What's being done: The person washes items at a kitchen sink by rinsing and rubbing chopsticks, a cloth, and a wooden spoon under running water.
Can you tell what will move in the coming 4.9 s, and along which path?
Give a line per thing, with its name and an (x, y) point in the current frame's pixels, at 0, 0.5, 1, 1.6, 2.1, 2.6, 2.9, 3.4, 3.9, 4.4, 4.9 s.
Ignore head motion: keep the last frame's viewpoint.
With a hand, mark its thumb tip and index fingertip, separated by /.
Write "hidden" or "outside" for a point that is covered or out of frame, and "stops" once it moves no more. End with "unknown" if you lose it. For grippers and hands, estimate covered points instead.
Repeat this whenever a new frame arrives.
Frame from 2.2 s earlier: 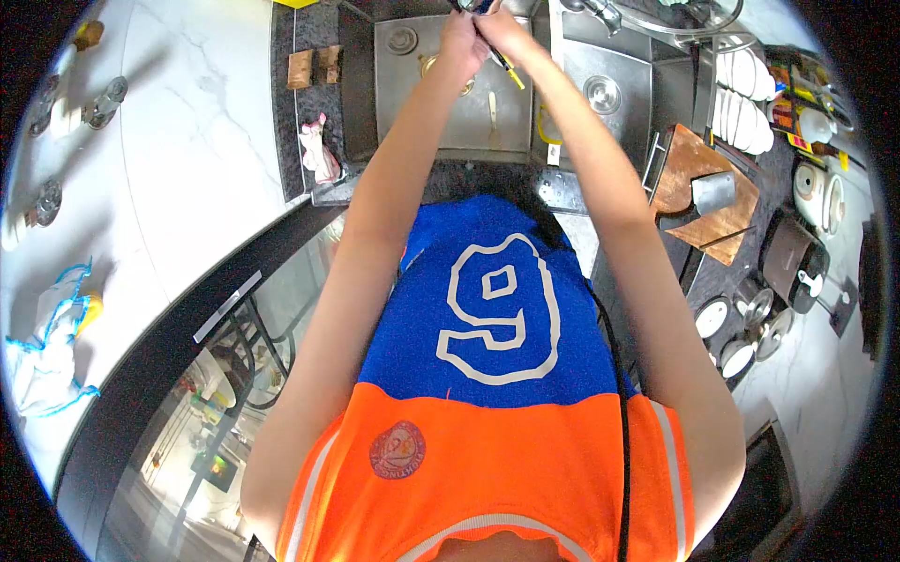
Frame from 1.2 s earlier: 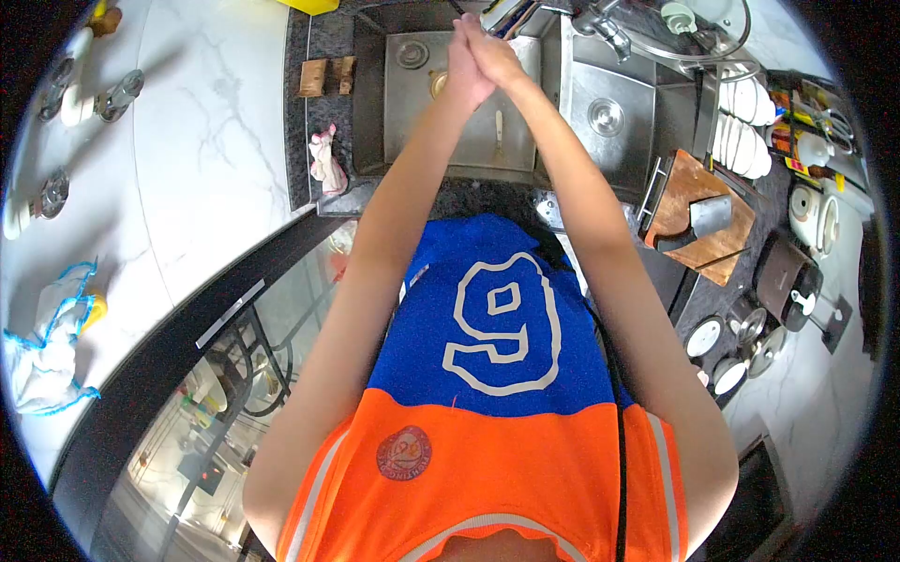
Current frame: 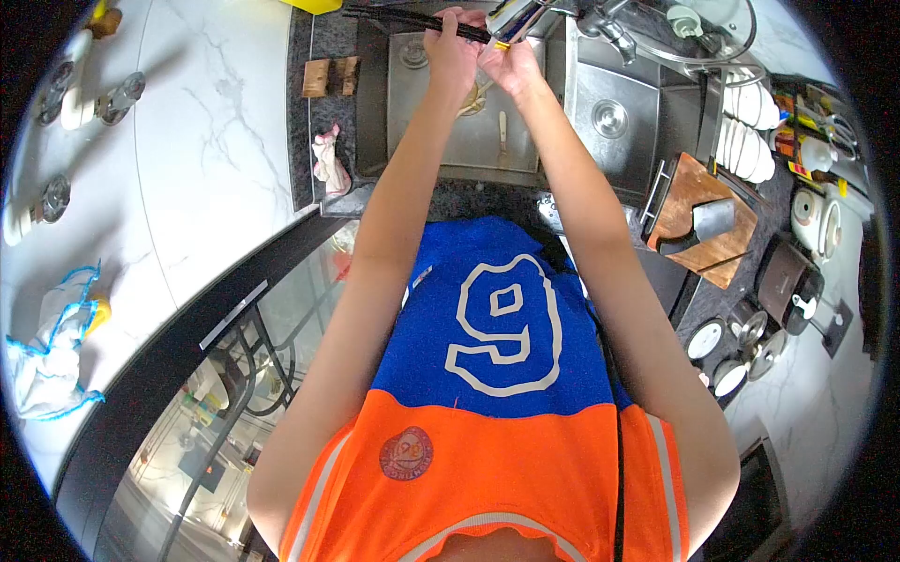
bunch of black chopsticks with yellow ends: (429, 22) (452, 26) (509, 61) (514, 71) (512, 62) (496, 51) (492, 59) (506, 54) (495, 50) (484, 52) (450, 40)
left hand: (450, 17)/(451, 11) (471, 25)/(477, 23) (466, 22)/(493, 25) (453, 25)/(484, 18) (465, 25)/(494, 21) (484, 25)/(493, 18) (463, 22)/(486, 13) (448, 34)/(475, 11) (434, 43)/(461, 18) (421, 34)/(458, 23) (384, 12)/(413, 30)
right hand: (512, 21)/(486, 15) (491, 50)/(493, 65) (487, 32)/(501, 29) (436, 43)/(458, 20) (464, 18)/(481, 23) (466, 14)/(474, 19) (447, 34)/(469, 13) (456, 23)/(469, 17) (442, 10)/outside (450, 26)/(461, 1) (511, 34)/(492, 37)

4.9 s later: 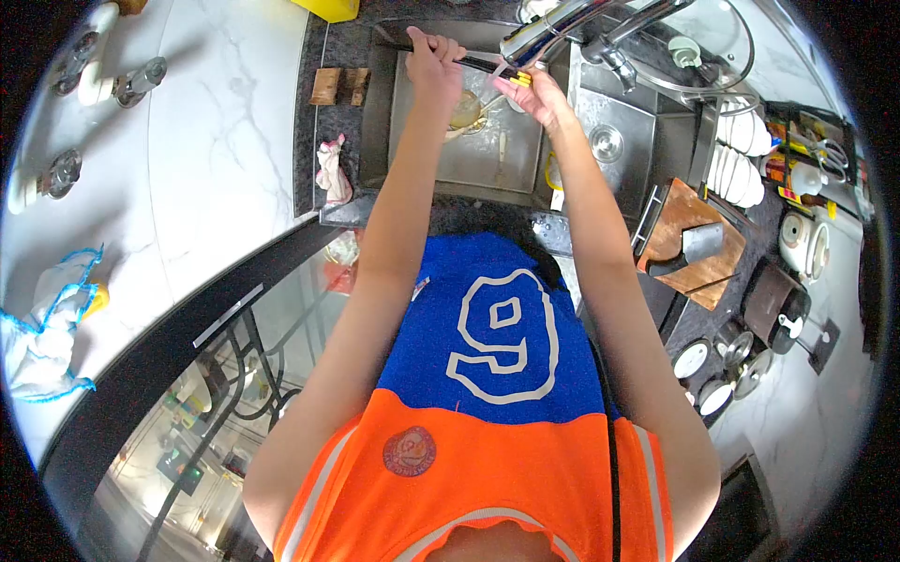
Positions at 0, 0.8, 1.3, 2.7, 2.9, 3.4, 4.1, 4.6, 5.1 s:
bunch of black chopsticks with yellow ends: (464, 60) (453, 39) (467, 69) (476, 37) (468, 41) (465, 44) (476, 38) (477, 71) (462, 69)
left hand: (404, 28)/(430, 49) (431, 33)/(481, 33) (493, 53)/(492, 30) (488, 48)/(525, 50) (488, 53)/(511, 50) (492, 51)/(500, 49) (525, 77)/(531, 70) (469, 60)/(492, 54) (462, 68)/(469, 56)
right hand: (521, 59)/(503, 60) (489, 45)/(499, 56) (470, 58)/(480, 43) (494, 69)/(500, 58) (493, 76)/(491, 59) (543, 70)/(511, 63) (485, 53)/(489, 53) (457, 67)/(468, 51) (456, 64)/(472, 49)

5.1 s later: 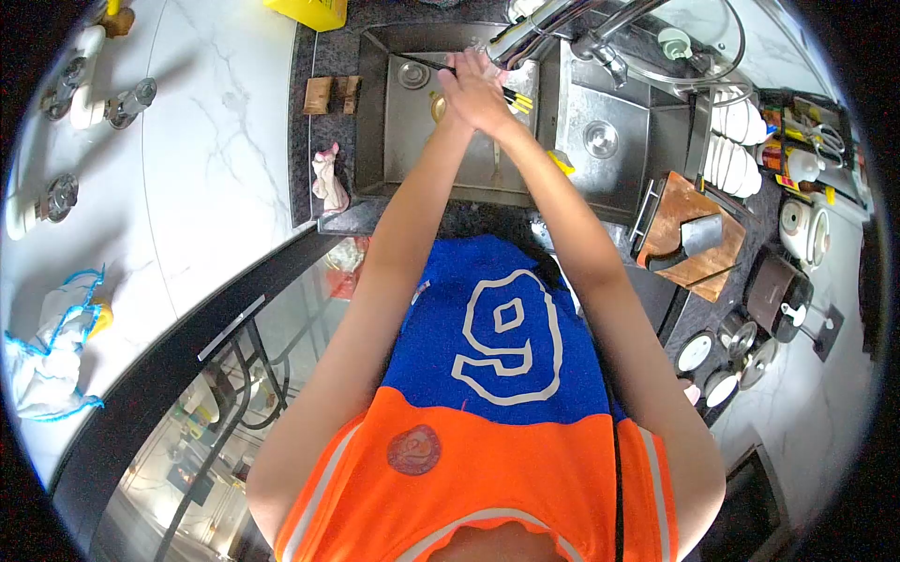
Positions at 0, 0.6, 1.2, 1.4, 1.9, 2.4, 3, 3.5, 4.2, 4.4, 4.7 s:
bunch of black chopsticks with yellow ends: (453, 73) (468, 48) (465, 63) (472, 54) (462, 53) (464, 71) (496, 81) (496, 88) (501, 89) (499, 86) (511, 88)
left hand: (453, 72)/(460, 59) (474, 52)/(507, 50) (446, 48)/(485, 43) (471, 46)/(512, 47) (469, 46)/(486, 46) (426, 37)/(444, 67) (501, 67)/(517, 71) (449, 53)/(481, 47) (452, 52)/(486, 41) (452, 48)/(483, 34) (463, 58)/(494, 43)
right hand: (445, 69)/(461, 52) (475, 53)/(486, 54) (456, 59)/(465, 43) (471, 55)/(487, 41) (471, 60)/(491, 49) (497, 63)/(480, 61) (448, 59)/(459, 54) (447, 68)/(455, 47) (459, 51)/(477, 47) (457, 48)/(470, 34) (469, 43)/(479, 18)

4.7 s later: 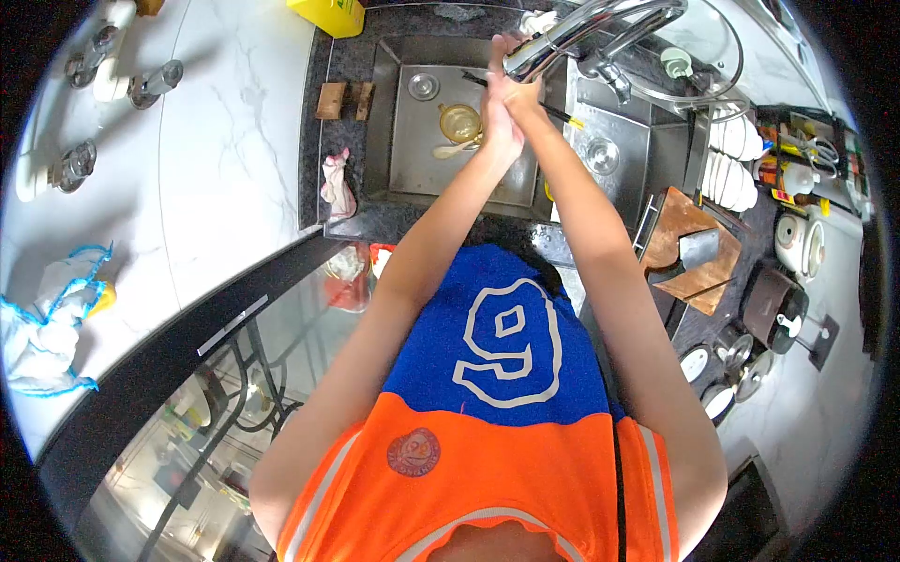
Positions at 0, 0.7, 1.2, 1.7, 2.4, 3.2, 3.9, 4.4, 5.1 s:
bunch of black chopsticks with yellow ends: (523, 101) (518, 86) (516, 103) (577, 186) (720, 203) (701, 172) (697, 180) stops
left hand: (480, 71)/(509, 58) (476, 42)/(494, 48) (473, 69)/(508, 70) (585, 146)/(593, 157) (706, 226)/(700, 224) (707, 176)/(694, 167) (693, 251)/(711, 247) (320, 555)/(301, 554) (328, 225)/(316, 206)
right hand: (484, 57)/(495, 34) (645, 93)/(626, 98) (602, 95)/(598, 88) (590, 215)/(595, 210) (702, 235)/(688, 232) (700, 192)/(698, 190) (743, 243)/(753, 227) outside/(582, 529) (425, 172)/(417, 158)

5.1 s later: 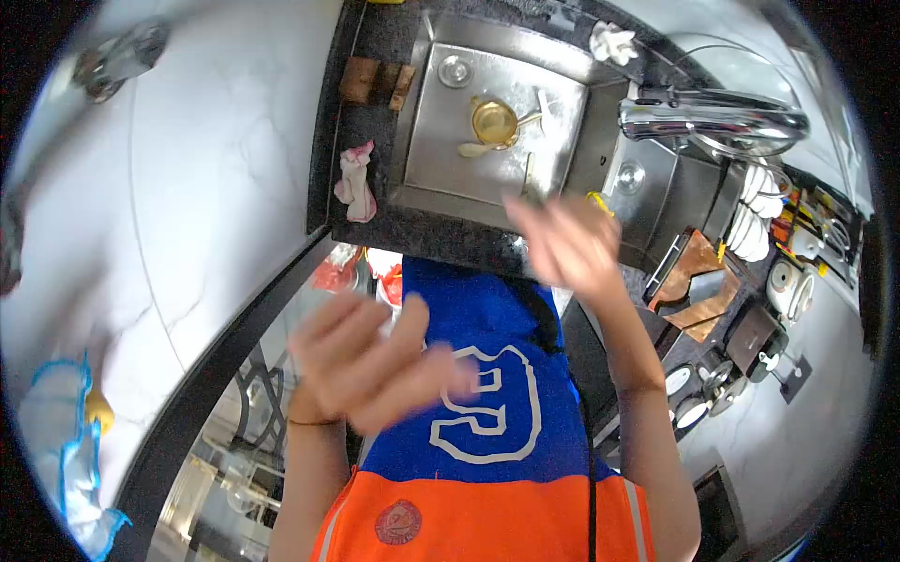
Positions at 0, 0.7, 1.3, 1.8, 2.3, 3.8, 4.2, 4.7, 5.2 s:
light wooden spoon: (482, 148) (469, 153) (496, 151) (477, 149) (468, 156) (460, 180) (533, 145) (574, 148) (594, 136)
metal spoon: (523, 121) (523, 121) (523, 121) (533, 125) (530, 157) (515, 164) stops
left hand: (459, 353)/(443, 327) (429, 210)/(423, 175) (508, 140)/(499, 135) (485, 134)/(489, 136) (472, 137)/(474, 134) (465, 158)/(468, 138) (542, 104)/(552, 113) (597, 102)/(605, 104) (627, 107)/(638, 116)
right hand: (529, 235)/(521, 214) (472, 155)/(476, 154) (498, 164)/(504, 153) (522, 124)/(526, 120) (539, 168)/(542, 170) (520, 150)/(536, 136) (683, 135)/(689, 136) (676, 135)/(678, 134) (678, 143)/(680, 138)

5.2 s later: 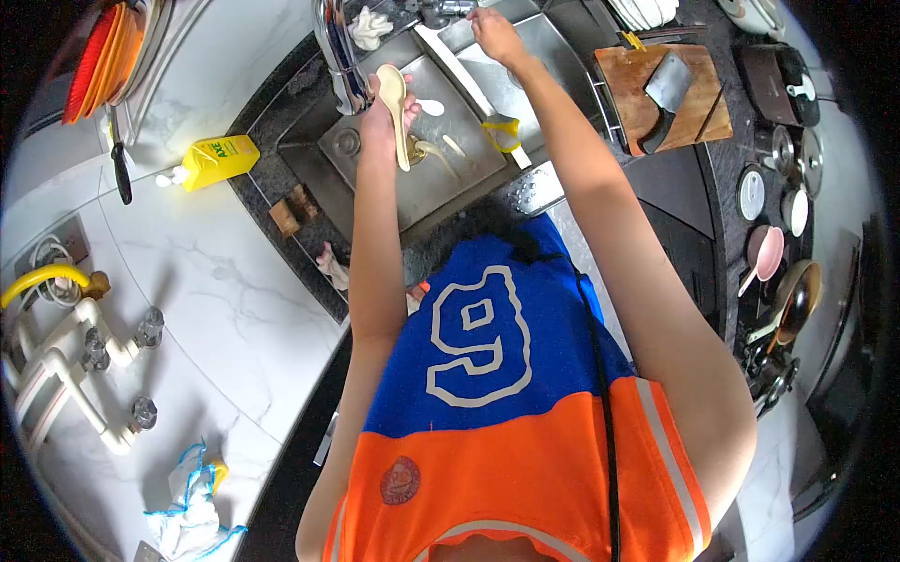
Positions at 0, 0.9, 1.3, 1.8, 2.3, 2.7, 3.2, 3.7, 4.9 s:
light wooden spoon: (397, 110) (376, 120) (351, 187) (340, 237) (360, 233) (369, 242) (382, 183) (392, 138) (375, 150)
white and pink cloth: (332, 267) (332, 267) (332, 267) (332, 267) (329, 262) (299, 255) (370, 148) (389, 107) (371, 119)
left hand: (373, 77)/(393, 66) (364, 98)/(349, 88) (343, 172)/(339, 165) (337, 232)/(339, 229) (365, 234)/(362, 229) (346, 232)/(344, 225) (349, 147)/(359, 144) (367, 102)/(375, 102) (343, 115)/(352, 113)
right hand: (471, 23)/(472, 17) (444, 31)/(462, 15) (331, 173)/(332, 172) (314, 230)/(308, 221) (342, 280)/(328, 273) (294, 256)/(279, 255) (370, 129)/(362, 128) (464, 15)/(472, 15) (457, 20)/(469, 18)

